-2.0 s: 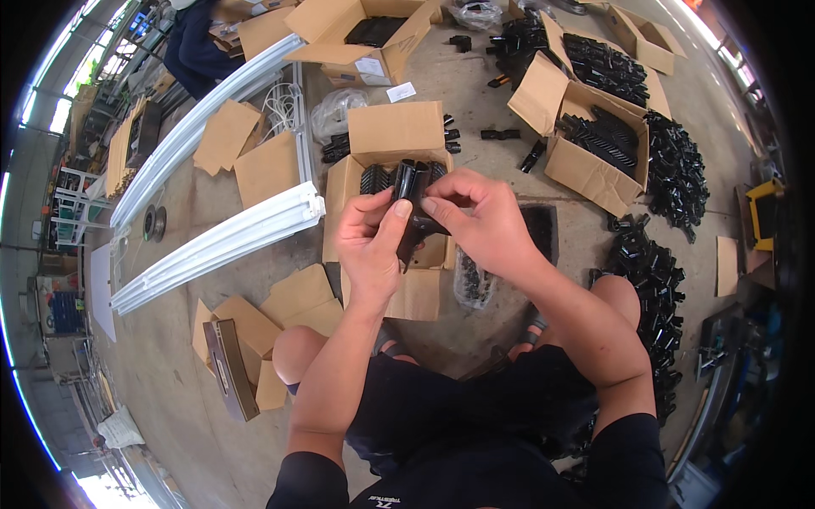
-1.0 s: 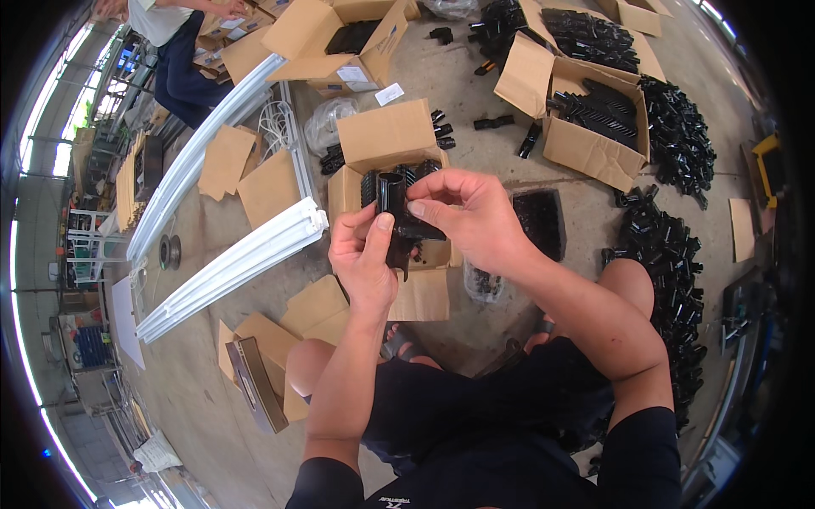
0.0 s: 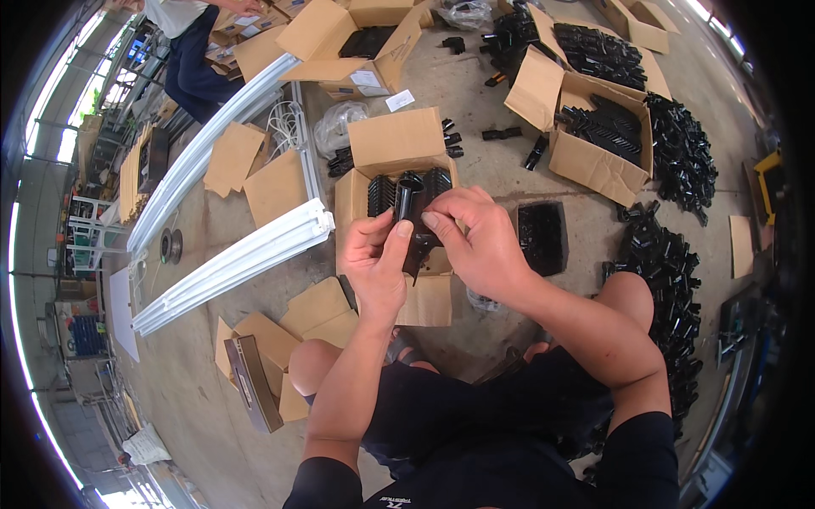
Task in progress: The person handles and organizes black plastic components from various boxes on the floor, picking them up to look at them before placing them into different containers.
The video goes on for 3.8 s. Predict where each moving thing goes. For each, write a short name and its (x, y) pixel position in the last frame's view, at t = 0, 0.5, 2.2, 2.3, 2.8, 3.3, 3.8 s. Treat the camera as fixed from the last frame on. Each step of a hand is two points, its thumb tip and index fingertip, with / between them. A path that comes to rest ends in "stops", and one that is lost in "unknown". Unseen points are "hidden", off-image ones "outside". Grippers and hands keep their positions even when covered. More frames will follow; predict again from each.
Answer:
black T-shaped pipe connector: (413, 228) (415, 228) (418, 232) (418, 232) (410, 223) (438, 201) (451, 236)
left hand: (402, 226)/(391, 217) (400, 227)/(391, 219) (403, 226)/(396, 218) (403, 225)/(396, 218) (391, 209)/(394, 204) (439, 263)/(419, 189) (434, 254)/(435, 219)
right hand: (433, 221)/(435, 215) (430, 222)/(432, 223) (438, 224)/(443, 219) (439, 223)/(443, 218) (434, 228)/(429, 216) (470, 177)/(453, 192) (462, 204)/(458, 229)

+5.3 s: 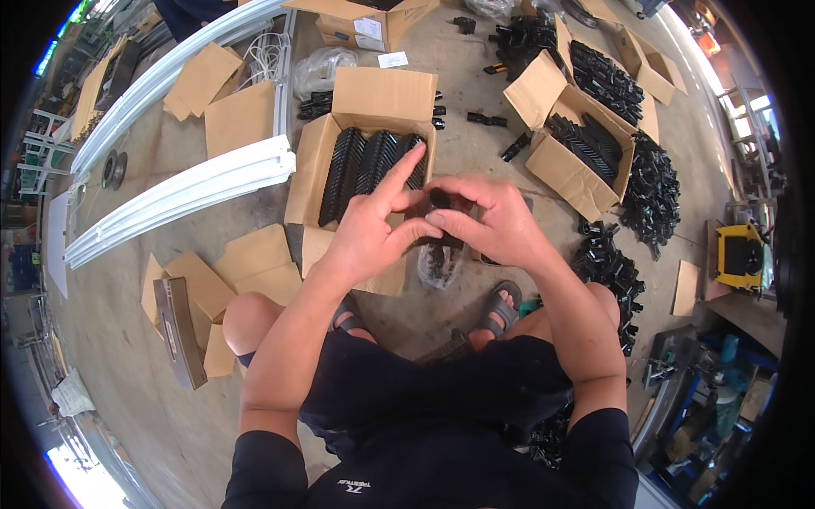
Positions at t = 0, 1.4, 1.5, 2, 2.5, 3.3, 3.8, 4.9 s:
left hand: (432, 230)/(423, 157) (435, 210)/(442, 195) (440, 210)/(443, 197) (430, 225)/(435, 209) (446, 237)/(443, 209) (441, 237)/(433, 212) (426, 237)/(420, 214) (422, 231)/(415, 215)
right hand: (440, 216)/(434, 189) (444, 189)/(443, 172) (445, 192)/(442, 174) (493, 230)/(497, 229) (495, 237)/(495, 234) (492, 176)/(483, 169) (451, 231)/(444, 217) (446, 222)/(444, 193)

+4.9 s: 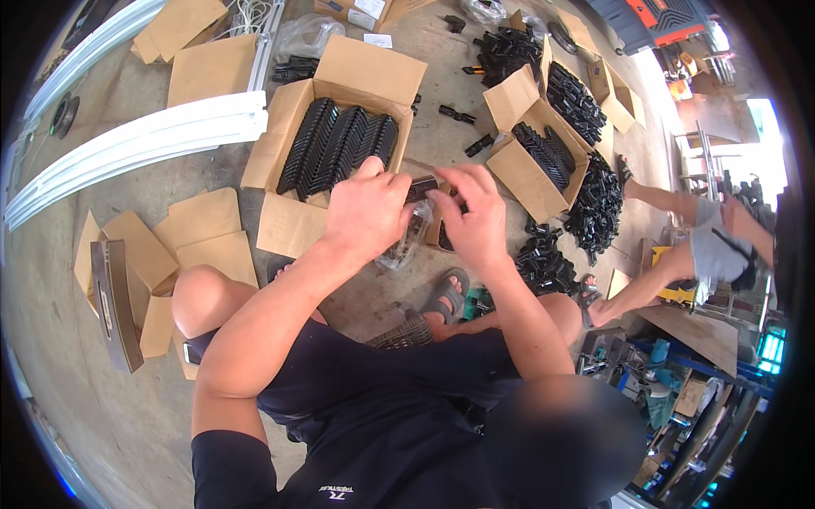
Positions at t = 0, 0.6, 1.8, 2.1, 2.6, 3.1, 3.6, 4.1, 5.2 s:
black T-shaped pipe connector: (420, 190) (424, 191) (377, 160) (371, 151) (377, 151) (391, 171) (407, 166) stops
left hand: (410, 207)/(406, 190) (421, 209)/(419, 175) (361, 135)/(363, 120) (347, 127)/(356, 124) (355, 124)/(365, 125) (381, 149)/(384, 140) (395, 150)/(392, 137) (399, 152)/(394, 137) (395, 160)/(391, 144)
right hand: (435, 201)/(439, 174) (438, 199)/(437, 170) (387, 238)/(393, 234) (385, 237)/(388, 235) (395, 224)/(396, 222) (441, 163)/(431, 159) (432, 160)/(426, 153) (427, 157)/(422, 147) (422, 165)/(418, 165)

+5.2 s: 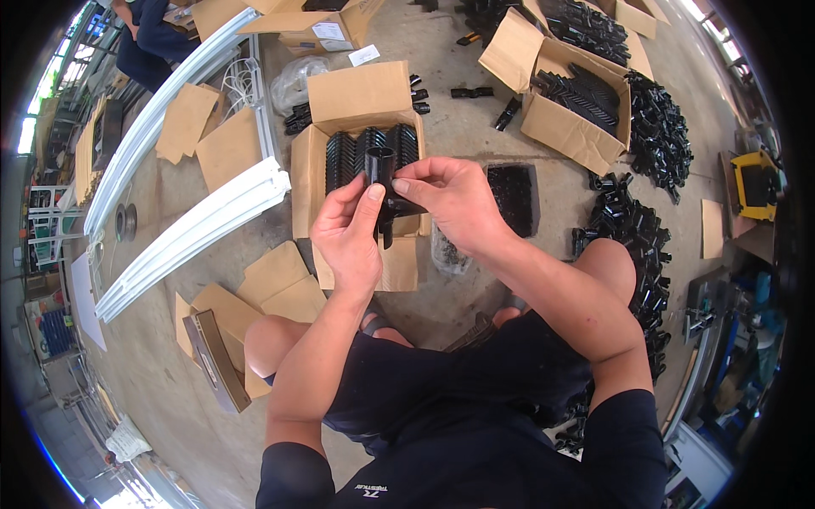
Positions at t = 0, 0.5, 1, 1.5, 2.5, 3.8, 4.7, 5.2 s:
right hand: (400, 184)/(400, 183) (405, 187)/(402, 181) (405, 188)/(404, 184) (405, 188)/(402, 187) (413, 190)/(414, 186) (415, 190)/(418, 184) (411, 188)/(416, 185) (407, 188)/(411, 187)

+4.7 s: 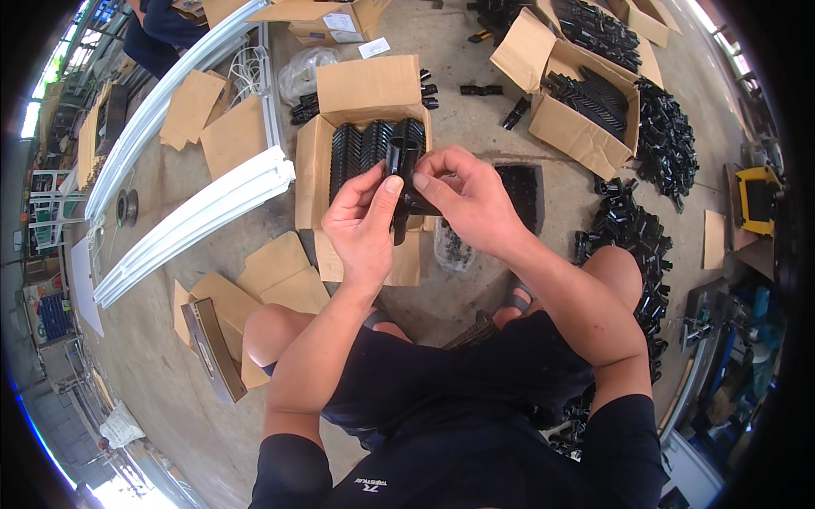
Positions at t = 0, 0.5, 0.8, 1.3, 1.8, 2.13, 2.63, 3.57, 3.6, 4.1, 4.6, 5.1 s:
black T-shaped pipe connector: (405, 190) (401, 192) (389, 184) (482, 111) (640, 362) hidden hidden hidden hidden hidden hidden hidden
black T-shaped pipe connector: hidden hidden hidden hidden hidden hidden hidden hidden hidden (407, 171) (546, 191) (535, 234)
left hand: (392, 182)/(386, 165) (386, 184)/(380, 166) (377, 186)/(372, 168) (348, 141)/(370, 128) (389, 166)/(409, 155) (377, 166)/(399, 157) (239, 166)/(259, 151) (222, 150)/(233, 145) (222, 152)/(234, 147) (154, 231)/(166, 222) (303, 367)/(307, 389) (306, 366)/(308, 391)
right hand: (420, 183)/(424, 180) (415, 183)/(419, 182) (410, 183)/(414, 181) (496, 128)/(503, 108) (648, 361)/(648, 361) (658, 391)/(654, 393) (572, 164)/(569, 155) (414, 170)/(412, 165) (416, 170)/(414, 165) (418, 171)/(411, 162) (548, 187)/(548, 169) (535, 236)/(536, 208)

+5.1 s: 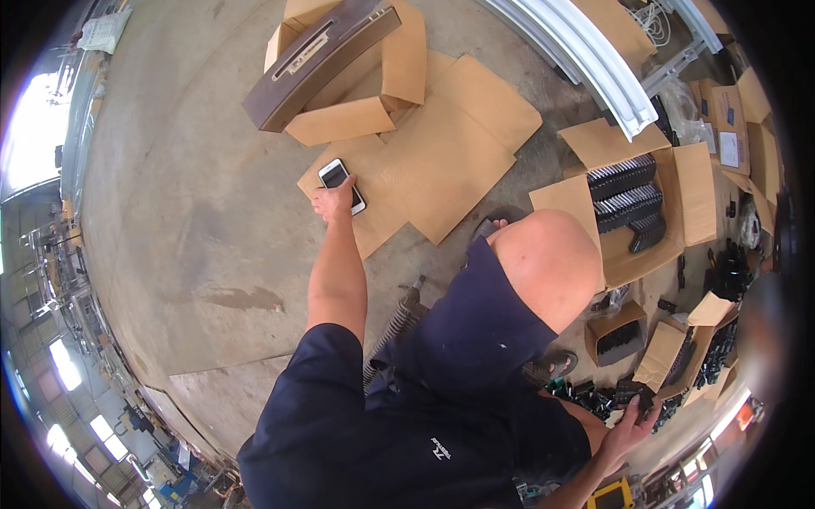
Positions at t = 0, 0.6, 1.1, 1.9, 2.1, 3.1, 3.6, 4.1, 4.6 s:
black T-shaped pipe connector: (635, 397) (629, 394) (625, 398) (645, 385) (672, 390) (672, 364) (674, 361) (670, 350) (668, 349)
left hand: (356, 178)/(320, 193) (354, 178)/(323, 193) (353, 177)/(319, 191) (628, 289)/(664, 250) (657, 419)/(687, 381) (673, 366)/(678, 359) (667, 368)/(678, 352) (662, 365)/(674, 343) (656, 363)/(669, 350)
right hand: (637, 400)/(651, 391) (634, 399)/(647, 392) (624, 404)/(640, 398) (636, 394)/(649, 401) (657, 397)/(670, 396) (666, 372)/(677, 373) (666, 373)/(674, 377) (662, 365)/(670, 347) (662, 358)/(668, 343)

